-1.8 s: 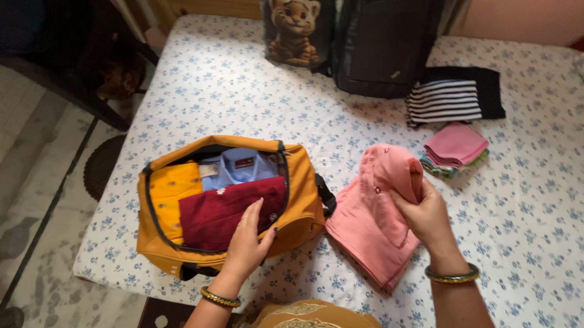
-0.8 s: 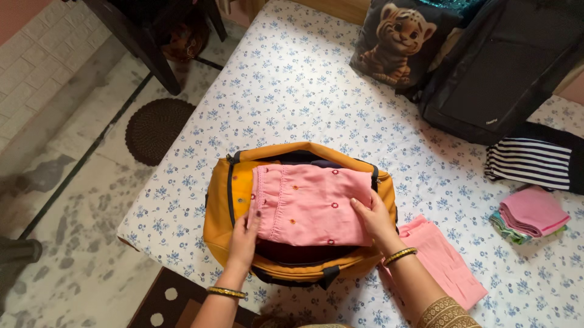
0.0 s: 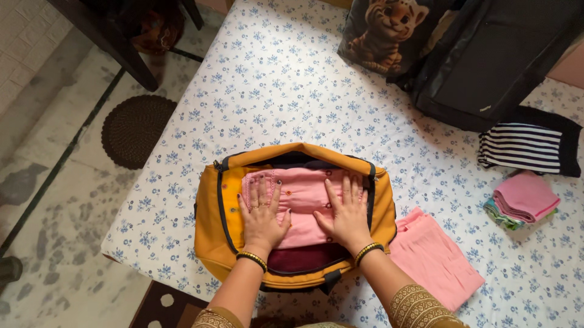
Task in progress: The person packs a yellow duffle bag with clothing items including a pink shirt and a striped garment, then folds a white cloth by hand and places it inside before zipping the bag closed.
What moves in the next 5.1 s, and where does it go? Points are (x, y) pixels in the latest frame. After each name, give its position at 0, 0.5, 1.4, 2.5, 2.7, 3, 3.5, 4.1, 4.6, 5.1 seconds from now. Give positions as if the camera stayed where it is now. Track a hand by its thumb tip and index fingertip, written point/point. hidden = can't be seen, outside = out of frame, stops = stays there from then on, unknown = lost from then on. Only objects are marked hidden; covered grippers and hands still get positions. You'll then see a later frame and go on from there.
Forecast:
pink dotted pants with gathered hem: (303, 206) (298, 192) (306, 209) (352, 243) stops
plain pink folded garment: (433, 258) (433, 258) (433, 258) (433, 258) (433, 258) (433, 284) (433, 284) (489, 289) (513, 292) (296, 209)
left hand: (288, 211)/(278, 181) (288, 212)/(276, 181) (286, 205)/(276, 177) (363, 268)/(354, 242) (366, 274)/(358, 248) (367, 277)/(361, 250) (368, 279)/(361, 251) (367, 274)/(359, 248) (321, 246)/(304, 223) (206, 217)/(204, 209)
right hand: (315, 213)/(326, 179) (311, 210)/(326, 179) (317, 212)/(329, 181) (455, 301)/(457, 290) (443, 301)/(443, 292) (441, 301)/(438, 296) (432, 289)/(426, 282) (479, 271)/(477, 266) (487, 256)/(485, 242) (335, 195)/(330, 184)

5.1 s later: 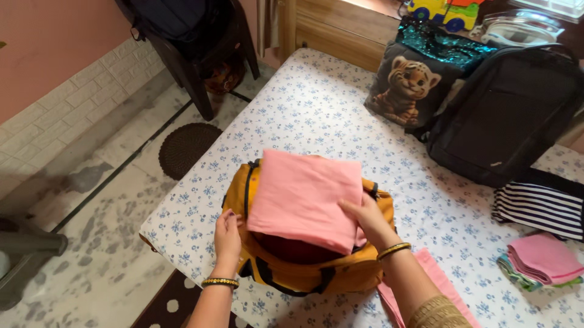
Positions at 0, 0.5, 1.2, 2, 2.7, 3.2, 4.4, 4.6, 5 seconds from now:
plain pink folded garment: (306, 200) (309, 208) (307, 213) (306, 214) (298, 215) stops
pink garment with embroidered flowers: (436, 287) (436, 287) (436, 287) (436, 287) (436, 287) (436, 287) (438, 322) (461, 325) (546, 307)
left hand: (232, 215)/(232, 210) (289, 202)/(280, 179) (294, 209)/(285, 185) (259, 252)/(279, 198) (295, 223)/(288, 196) (357, 273)/(355, 243) (390, 287)/(385, 264) (388, 286)/(383, 262) (313, 254)/(304, 248)
right hand: (340, 202)/(337, 194) (342, 210)/(360, 191) (314, 216)/(326, 191) (347, 267)/(334, 209) (398, 264)/(404, 245) outside (443, 326)/(439, 324) (466, 323)/(467, 315) (547, 301)/(571, 300)

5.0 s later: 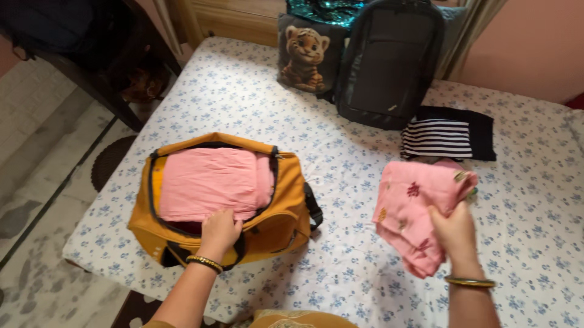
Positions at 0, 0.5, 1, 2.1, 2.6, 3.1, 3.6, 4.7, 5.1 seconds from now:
yellow duffle bag: (221, 200) (217, 191) (217, 200) (220, 193) (217, 195) (224, 193) (222, 194) (228, 199) (219, 187)
pink garment with embroidered flowers: (422, 210) (284, 139) (208, 147) (224, 178) (219, 177) (227, 176) (230, 182) (229, 193) (222, 176)
left hand: (240, 220)/(231, 217) (233, 225)/(227, 227) (220, 232)/(215, 230) (243, 247)/(240, 236) (237, 248)/(234, 236) (274, 201)/(280, 177) (266, 222)/(276, 213) (158, 241)/(156, 234) (165, 196)/(161, 201)
right hand: (431, 208)/(449, 203) (305, 130)/(312, 113) (231, 130)/(231, 114) (269, 186)/(288, 197) (266, 224)/(262, 204) (286, 218)/(275, 206) (260, 194)/(261, 190) (196, 231)/(181, 227) (193, 215)/(173, 206)

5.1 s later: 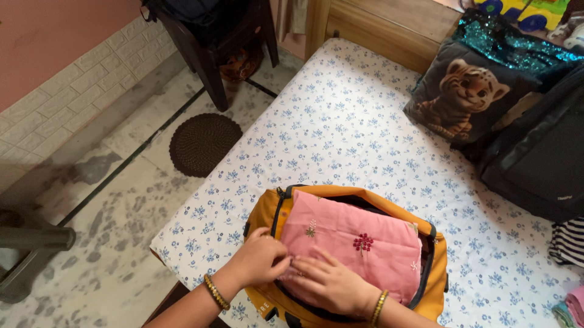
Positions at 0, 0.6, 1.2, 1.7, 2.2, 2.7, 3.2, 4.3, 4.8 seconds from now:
yellow duffle bag: (347, 261) (351, 233) (353, 244) (353, 259) (341, 271) (330, 272) (335, 268) (337, 272) (325, 263)
pink garment with embroidered flowers: (354, 251) (364, 234) (349, 255) (347, 264) (345, 297) stops
left hand: (288, 262)/(280, 264) (329, 227)/(328, 204) (331, 180)/(327, 179) (322, 192)/(326, 189) (279, 273)/(284, 271) (326, 304)/(324, 272) (332, 285)/(339, 265) (340, 305)/(345, 306) (333, 297)/(328, 298)
right hand: (313, 292)/(292, 273) (330, 240)/(328, 222) (316, 259)/(310, 226) (314, 257)/(307, 226) (391, 277)/(390, 253) (394, 321)/(400, 311) outside (435, 310)/(441, 309) outside/(488, 317)

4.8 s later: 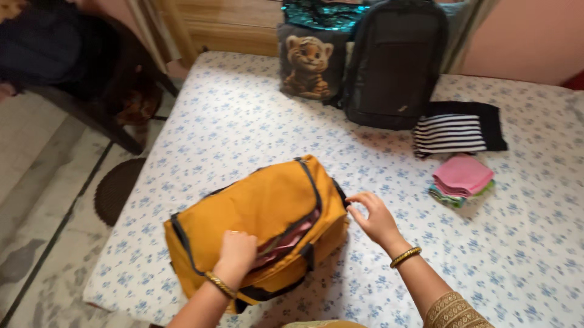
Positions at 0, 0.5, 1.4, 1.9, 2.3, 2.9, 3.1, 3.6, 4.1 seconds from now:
yellow duffle bag: (257, 232) (237, 232) (244, 215) (244, 215) (244, 215) (244, 215) (256, 222) (255, 225) (252, 225)
small bright pink towel: (463, 175) (463, 175) (457, 179) (444, 167) (401, 202) (367, 253) (392, 234) (380, 243) (360, 232)
left hand: (252, 245)/(249, 248) (350, 219)/(338, 218) (374, 193)/(369, 195) (420, 203)/(406, 167) (395, 199)/(391, 178) (339, 211)/(344, 200) (309, 204)/(297, 188) (313, 199)/(307, 177) (277, 151)/(270, 140)
right hand: (349, 210)/(349, 201) (430, 220)/(429, 215) (461, 187)/(454, 190) (462, 159)/(454, 159) (407, 190)/(391, 182) (376, 235)/(375, 222) (402, 217)/(405, 209) (396, 228)/(399, 220) (375, 221)/(378, 212)

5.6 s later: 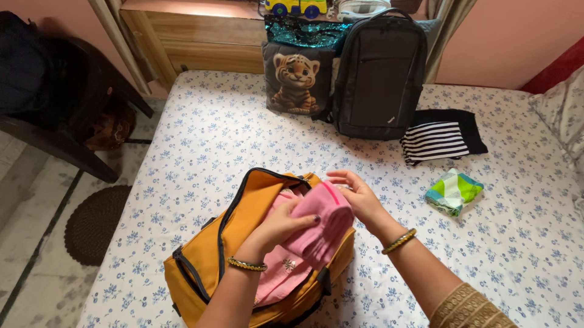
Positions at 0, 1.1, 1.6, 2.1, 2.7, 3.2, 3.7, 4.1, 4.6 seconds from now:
small bright pink towel: (319, 223) (321, 205) (322, 206) (321, 211) (319, 209) (317, 203) (306, 204) hidden hidden
left hand: (315, 219)/(315, 206) (317, 209)/(300, 190) (323, 230)/(318, 205) (324, 237)/(317, 212) (324, 239)/(318, 215) (328, 232)/(322, 210) (330, 230)/(325, 217) (330, 217)/(321, 207) (324, 218)/(318, 207)
right hand: (337, 189)/(329, 182) (335, 214)/(335, 208) (334, 211)/(332, 202) (334, 208)/(332, 206) (335, 207)/(325, 192) (332, 208)/(324, 190) (339, 187)/(332, 175) (349, 222)/(341, 214) (357, 232)/(347, 223)

